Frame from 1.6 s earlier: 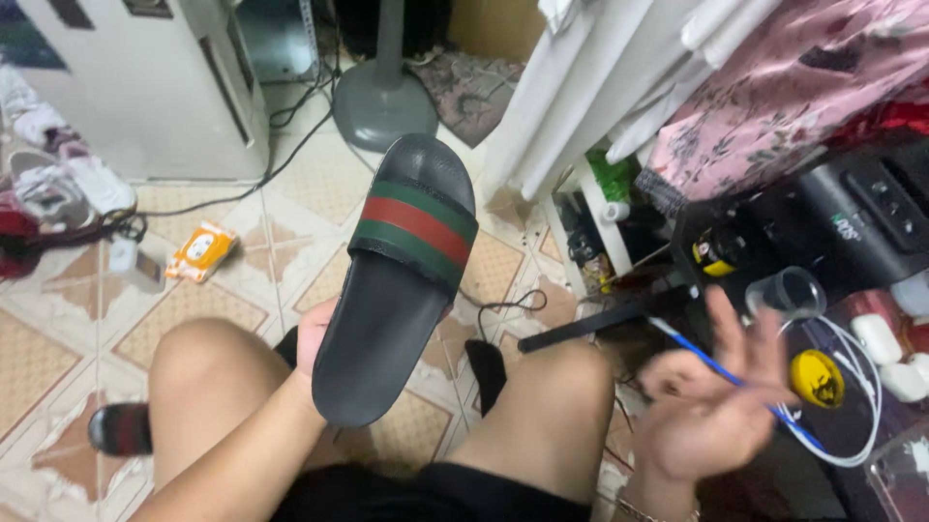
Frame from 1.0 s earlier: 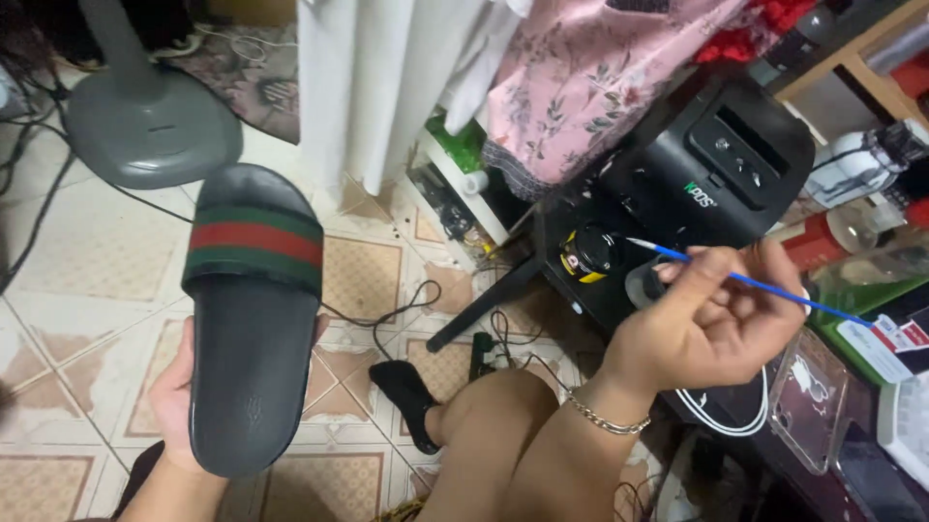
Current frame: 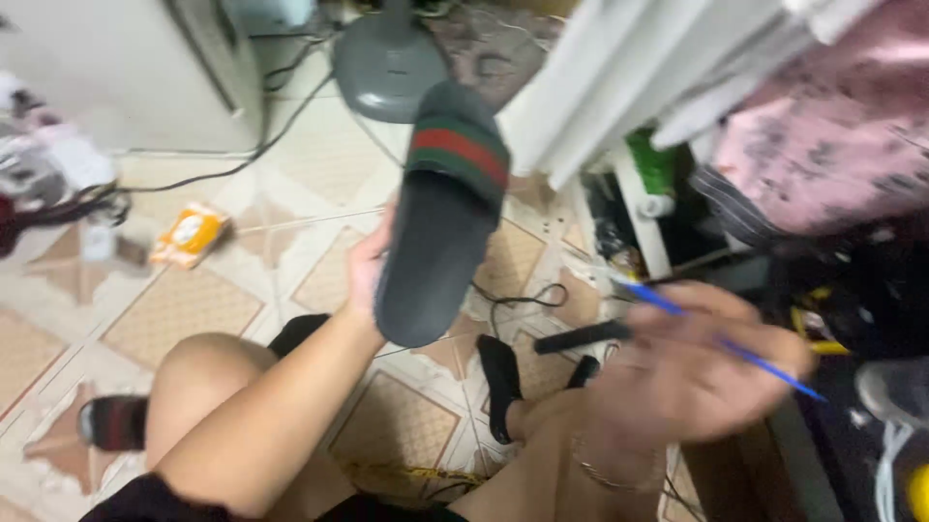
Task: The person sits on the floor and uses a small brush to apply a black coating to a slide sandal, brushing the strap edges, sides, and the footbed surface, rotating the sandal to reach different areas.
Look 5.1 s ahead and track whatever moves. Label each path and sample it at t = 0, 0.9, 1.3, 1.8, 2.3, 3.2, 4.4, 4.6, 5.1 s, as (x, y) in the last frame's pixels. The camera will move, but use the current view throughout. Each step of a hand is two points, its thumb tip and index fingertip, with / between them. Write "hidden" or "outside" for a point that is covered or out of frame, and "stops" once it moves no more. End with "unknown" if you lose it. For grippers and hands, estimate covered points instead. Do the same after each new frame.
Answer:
black slide sandal with green and red strap: (441, 215) (420, 217) (428, 225) (434, 230) (436, 234) (440, 234) (414, 211) (411, 208) (405, 201)
small blue paintbrush: (704, 329) (448, 317) (465, 309) (484, 279) (486, 283) (499, 280) (454, 315) (454, 330) (454, 337)
left hand: (387, 206)/(440, 202) (361, 208)/(413, 209) (371, 212)/(422, 219) (377, 219)/(424, 226) (381, 222)/(427, 235) (385, 224)/(430, 230) (361, 205)/(401, 191) (359, 202)/(403, 193) (352, 196)/(398, 187)
right hand: (704, 313)/(735, 328) (427, 302)/(460, 307) (440, 293)/(471, 295) (462, 273)/(489, 283) (460, 273)/(490, 282) (478, 271)/(505, 280) (429, 309)/(456, 313) (427, 317)/(454, 322) (430, 328)/(454, 332)

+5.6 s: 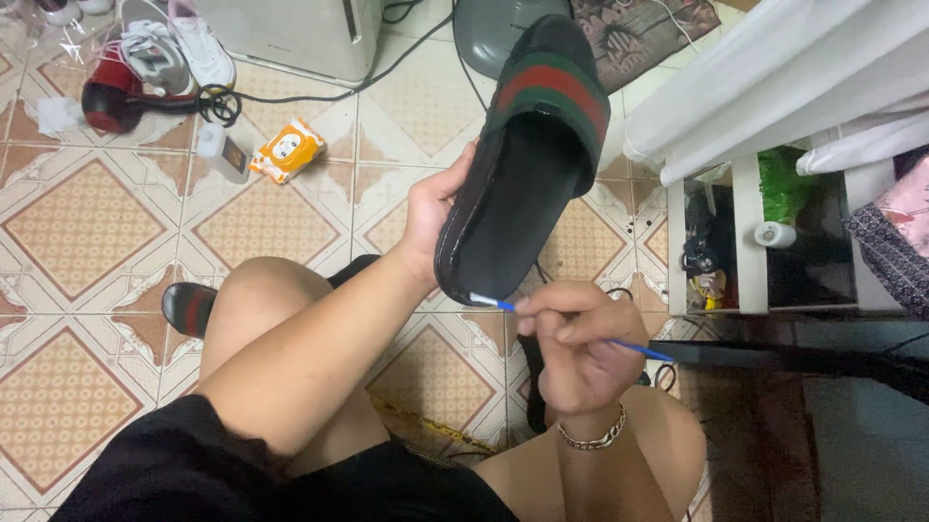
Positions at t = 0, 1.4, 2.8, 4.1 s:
black slide sandal with green and red strap: (523, 160) (495, 133) (496, 133) (510, 148)
small blue paintbrush: (568, 328) (606, 316) (566, 337) (575, 314)
left hand: (468, 145)/(519, 144) (429, 121)/(495, 126) (422, 120)/(492, 123) (442, 134)/(503, 134)
right hand: (548, 312)/(574, 326) (585, 290)/(616, 306) (552, 313)/(576, 322) (551, 293)/(582, 307)

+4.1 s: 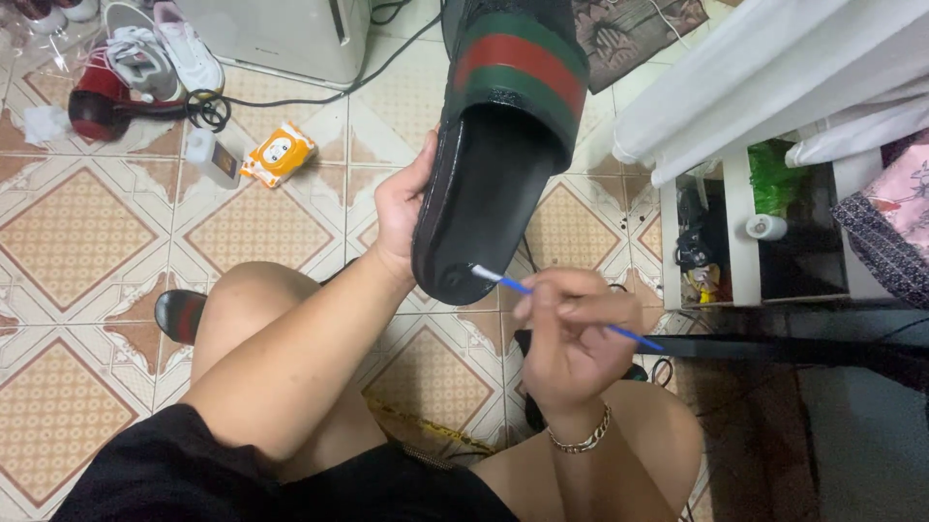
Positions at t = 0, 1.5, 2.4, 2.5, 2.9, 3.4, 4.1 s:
black slide sandal with green and red strap: (496, 145) (496, 147) (489, 141) (488, 140) (484, 140) (488, 142) (515, 163)
small blue paintbrush: (565, 309) (602, 300) (604, 315) (589, 322) (577, 335) (593, 330) (544, 332)
left hand: (428, 132)/(489, 131) (430, 133)/(493, 133) (425, 127)/(502, 132) (424, 124)/(508, 127) (423, 125)/(504, 121) (423, 127)/(503, 128) (453, 151)/(512, 160)
right hand: (541, 288)/(571, 302) (578, 280)/(605, 295) (591, 288)/(618, 306) (583, 297)/(610, 314) (565, 311)/(598, 327) (565, 308)/(595, 324) (518, 313)/(550, 326)

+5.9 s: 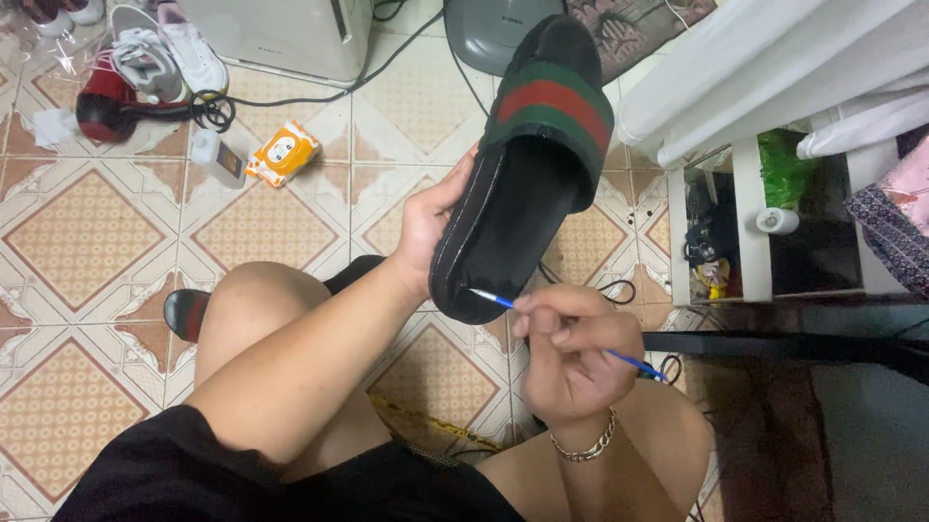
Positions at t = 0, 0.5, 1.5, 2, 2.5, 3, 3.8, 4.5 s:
black slide sandal with green and red strap: (523, 170) (524, 174) (522, 175) (531, 192) (534, 196) (537, 201) (541, 202) (542, 207)
small blue paintbrush: (560, 331) (560, 335) (565, 312) (573, 311) (576, 318) (591, 313) (607, 310) (605, 300)
left hand: (466, 160)/(505, 135) (468, 159)/(508, 146) (462, 161)/(513, 168) (473, 173)/(528, 187) (477, 174)/(532, 185) (479, 181)/(531, 192) (484, 186)/(527, 187) (485, 187)/(527, 183)
right hand: (538, 309)/(571, 325) (536, 315)/(568, 331) (545, 298)/(577, 316) (552, 295)/(585, 313) (552, 295)/(589, 316) (573, 289)/(604, 310) (590, 286)/(621, 307) (594, 281)/(624, 302)

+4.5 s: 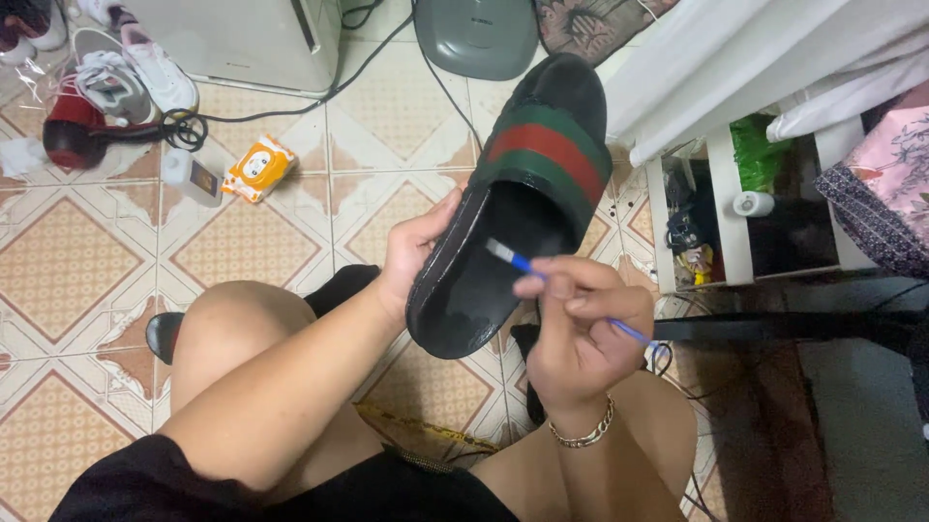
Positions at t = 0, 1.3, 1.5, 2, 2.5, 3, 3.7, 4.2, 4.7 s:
black slide sandal with green and red strap: (509, 206) (507, 204) (510, 204) (505, 201) (503, 197) (494, 194) stops
small blue paintbrush: (572, 296) (573, 303) (572, 297) (552, 305) (548, 312) (537, 322) (549, 305) stops
left hand: (451, 190)/(492, 182) (447, 189)/(494, 191) (448, 189)/(496, 197) (444, 186)/(495, 196) (442, 181)/(492, 194) (435, 180)/(484, 188) stops
right hand: (561, 277)/(591, 296) (555, 282)/(583, 298) (551, 278)/(582, 297) (537, 291)/(567, 307) (531, 296)/(563, 313) (519, 309)/(551, 320) (521, 292)/(551, 305) stops

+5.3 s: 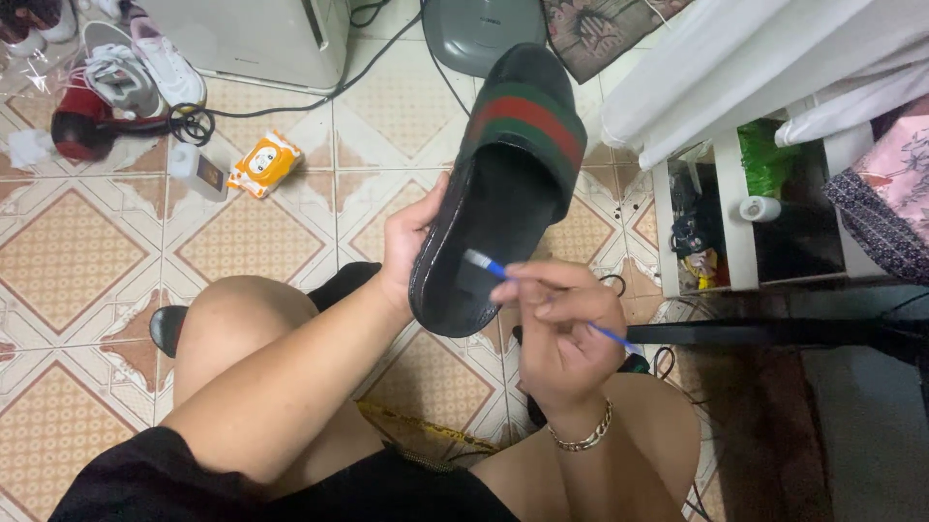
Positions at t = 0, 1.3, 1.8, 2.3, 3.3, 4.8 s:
black slide sandal with green and red strap: (498, 190) (502, 193) (504, 196) (496, 185) (494, 193) (521, 251)
small blue paintbrush: (552, 302) (561, 298) (562, 302) (565, 298) (776, 310) outside
left hand: (439, 174)/(497, 184) (442, 180)/(498, 189) (446, 182)/(498, 189) (437, 172)/(489, 177) (447, 174)/(502, 181) (473, 218)/(524, 228)
right hand: (528, 287)/(555, 301) (535, 279)/(564, 292) (532, 282)/(561, 296) (531, 280)/(560, 293) (790, 298)/(817, 314) outside

